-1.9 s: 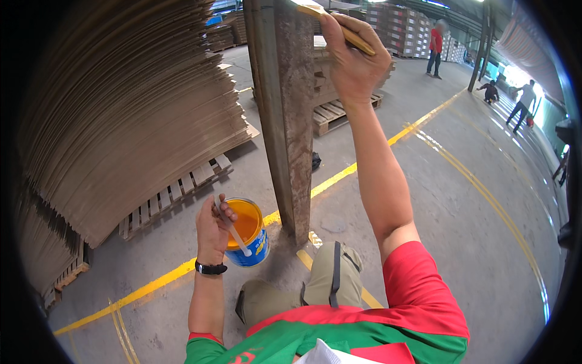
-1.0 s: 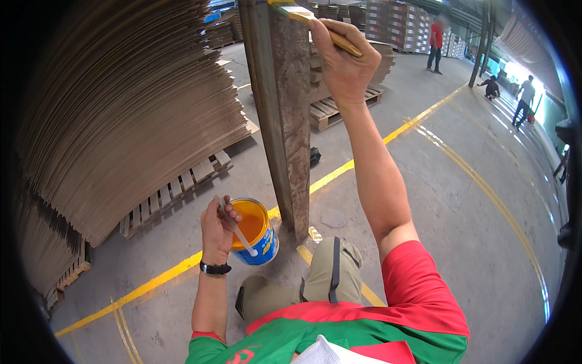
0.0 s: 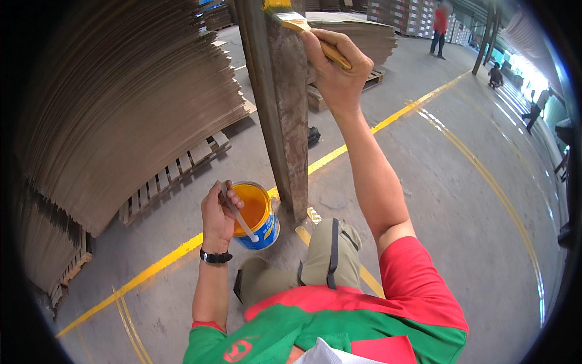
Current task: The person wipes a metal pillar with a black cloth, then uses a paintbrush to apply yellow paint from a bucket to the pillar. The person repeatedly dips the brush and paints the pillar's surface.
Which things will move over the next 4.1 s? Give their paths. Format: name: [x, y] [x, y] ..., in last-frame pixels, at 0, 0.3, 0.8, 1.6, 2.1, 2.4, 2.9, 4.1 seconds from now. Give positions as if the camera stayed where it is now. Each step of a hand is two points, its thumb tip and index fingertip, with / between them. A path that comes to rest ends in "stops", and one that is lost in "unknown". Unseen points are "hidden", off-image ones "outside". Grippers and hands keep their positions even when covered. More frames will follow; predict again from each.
wooden-handled paintbrush: [306, 32] [303, 63] [278, 185] [272, 199] [295, 151] [296, 138] [292, 119] [286, 118]
blue bucket of yellow paint: [253, 217] [254, 215] [256, 212] [270, 213] [264, 184] [268, 169] [259, 162] [248, 158]
left hand: [216, 183]/[230, 183] [217, 179]/[231, 180] [222, 169]/[238, 171] [244, 163]/[262, 169] [228, 115]/[248, 121] [222, 89]/[243, 97] [212, 58]/[238, 67] [199, 60]/[222, 66]
right hand: [307, 38]/[312, 34] [305, 72]/[311, 68] [271, 187]/[275, 178] [273, 207]/[274, 196] [291, 155]/[294, 148] [298, 141]/[300, 135] [297, 122]/[298, 115] [298, 117]/[291, 115]

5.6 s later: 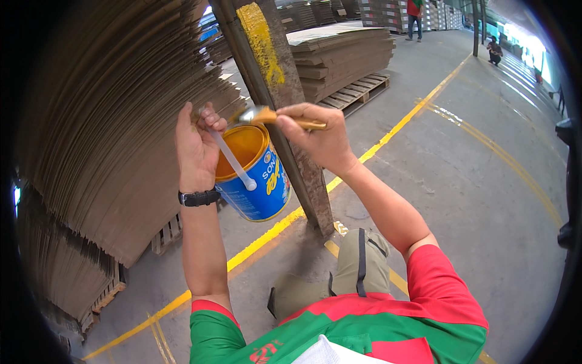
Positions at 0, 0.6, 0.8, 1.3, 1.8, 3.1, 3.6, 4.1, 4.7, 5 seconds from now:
wooden-handled paintbrush: [276, 117] [286, 21] [287, 19] [287, 21] [291, 45] [303, 18] [306, 54] [262, 9] [295, 67] [267, 1]
blue bucket of yellow paint: [252, 173] [250, 178] [249, 183] [248, 183] [249, 185] [248, 190] [249, 189] [251, 192] stops
left hand: [188, 101]/[208, 102] [194, 118]/[211, 119] [193, 124]/[209, 125] [193, 129]/[205, 132] [195, 134]/[209, 136] [201, 145]/[212, 147] [201, 148]/[213, 151] [204, 153]/[214, 155] stops
right hand: [280, 121]/[282, 115] [280, 25]/[289, 16] [285, 25]/[292, 15] [286, 27]/[290, 20] [292, 49]/[296, 43] [308, 20]/[308, 17] [310, 49]/[312, 49] outside [295, 61]/[300, 62] outside/[274, 1]

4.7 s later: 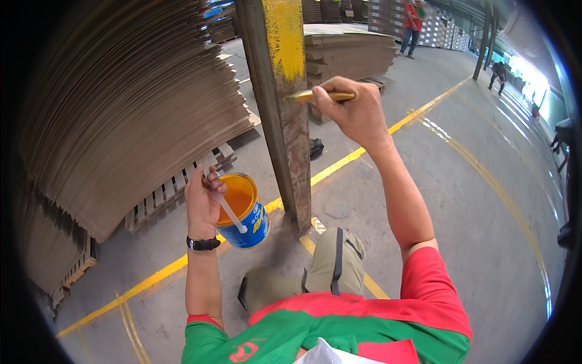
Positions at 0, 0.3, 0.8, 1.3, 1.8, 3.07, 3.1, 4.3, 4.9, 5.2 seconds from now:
wooden-handled paintbrush: [315, 96] [305, 8] [314, 96] [335, 8] [317, 67] [325, 1] [325, 2] [313, 4] outside [297, 4]
left hand: [199, 165]/[209, 169] [200, 164]/[209, 168] [202, 167]/[211, 171] [203, 167]/[214, 170] [207, 164]/[214, 166] [207, 163]/[217, 166] [207, 163]/[218, 166] stops
right hand: [317, 90]/[321, 89] [307, 5]/[312, 9] [310, 92]/[315, 91] [325, 6]/[327, 9] [316, 58]/[323, 59] [325, 6]/[329, 1] [325, 7]/[328, 1] [312, 8]/[316, 2] [317, 3]/outside [295, 8]/[300, 1]

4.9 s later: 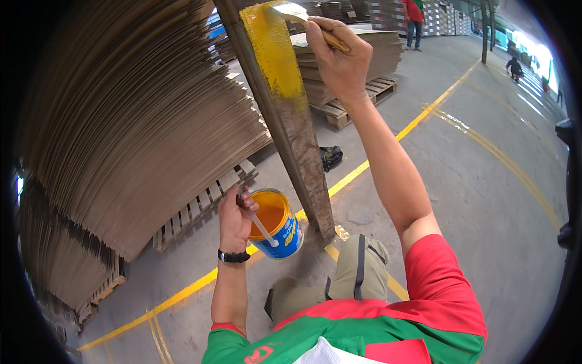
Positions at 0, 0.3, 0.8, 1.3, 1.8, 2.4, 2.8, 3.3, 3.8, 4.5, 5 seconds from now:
wooden-handled paintbrush: [309, 23] [290, 32] [281, 33] [309, 79] [282, 211] [296, 202] [313, 166] [318, 85] [318, 143] [303, 116] [267, 105]
blue bucket of yellow paint: [274, 224] [273, 225] [271, 226] [274, 225] [278, 226] [288, 226] [278, 199] [262, 172] [261, 215] [252, 236] [264, 233]
left hand: [235, 184]/[243, 187] [235, 185]/[244, 188] [235, 186]/[244, 188] [235, 183]/[246, 187] [255, 182]/[263, 185] [267, 179]/[275, 182] [247, 138]/[256, 139] [214, 95]/[225, 94] [214, 169]/[223, 171] [225, 206]/[232, 208] [233, 204]/[239, 208]
right hand: [308, 28]/[310, 21] [289, 36]/[293, 28] [280, 38]/[284, 31] [312, 84]/[313, 80] [284, 215]/[282, 206] [297, 205]/[297, 196] [320, 164]/[321, 160] [329, 89]/[327, 83] [320, 144]/[324, 140] [301, 107]/[307, 111] [273, 111]/[275, 105]

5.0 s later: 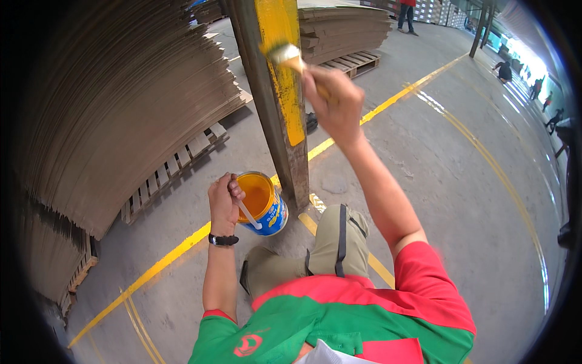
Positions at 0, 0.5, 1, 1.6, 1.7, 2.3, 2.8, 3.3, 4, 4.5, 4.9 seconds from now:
wooden-handled paintbrush: [299, 69] [308, 151] outside [302, 130] [300, 127] outside [311, 135] [279, 183] [310, 150] [332, 66] [318, 18]
blue bucket of yellow paint: [260, 204] [249, 207] [253, 205] [250, 207] [251, 207] [255, 199] [256, 196] [267, 206] [287, 195] [290, 160] [290, 164]
left hand: [227, 173]/[234, 177] [223, 177]/[229, 180] [225, 176]/[231, 180] [227, 177]/[233, 180] [226, 177]/[232, 180] [231, 177]/[238, 173] [231, 175]/[236, 165] [244, 174]/[254, 173] [266, 143]/[279, 146] [254, 79]/[273, 81] [252, 90]/[269, 92]
right hand: [305, 77]/[307, 71] [306, 146]/[308, 146] outside [298, 123]/[304, 124] [295, 118]/[302, 120] outside [309, 129]/[313, 131] [278, 186]/[277, 180] [308, 150]/[310, 146] [334, 53]/[333, 61] outside/[332, 8]

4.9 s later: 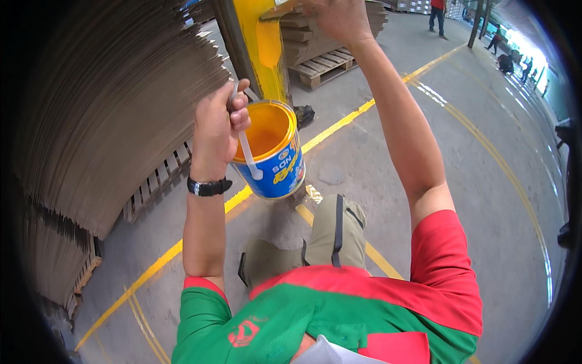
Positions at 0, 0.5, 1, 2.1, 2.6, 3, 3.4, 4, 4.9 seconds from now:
wooden-handled paintbrush: [287, 7] outside [305, 87] [310, 107] [306, 76] [309, 79] [305, 109] outside outside
blue bucket of yellow paint: [269, 151] [263, 162] [259, 169] [248, 179] [246, 183] [248, 181] [249, 189] [261, 216] [259, 224]
left hand: [228, 82]/[246, 83] [230, 113]/[245, 115] [232, 134]/[242, 135] [220, 150]/[230, 149] [218, 157]/[226, 154] [214, 156]/[222, 153] [217, 163]/[225, 161] [246, 199]/[250, 202] [248, 207]/[252, 211]
right hand: outside outside [306, 78]/[312, 83] [312, 107]/[314, 110] [307, 72]/[312, 74] [313, 78]/[314, 80] [305, 102]/[309, 104] outside [230, 12]/outside

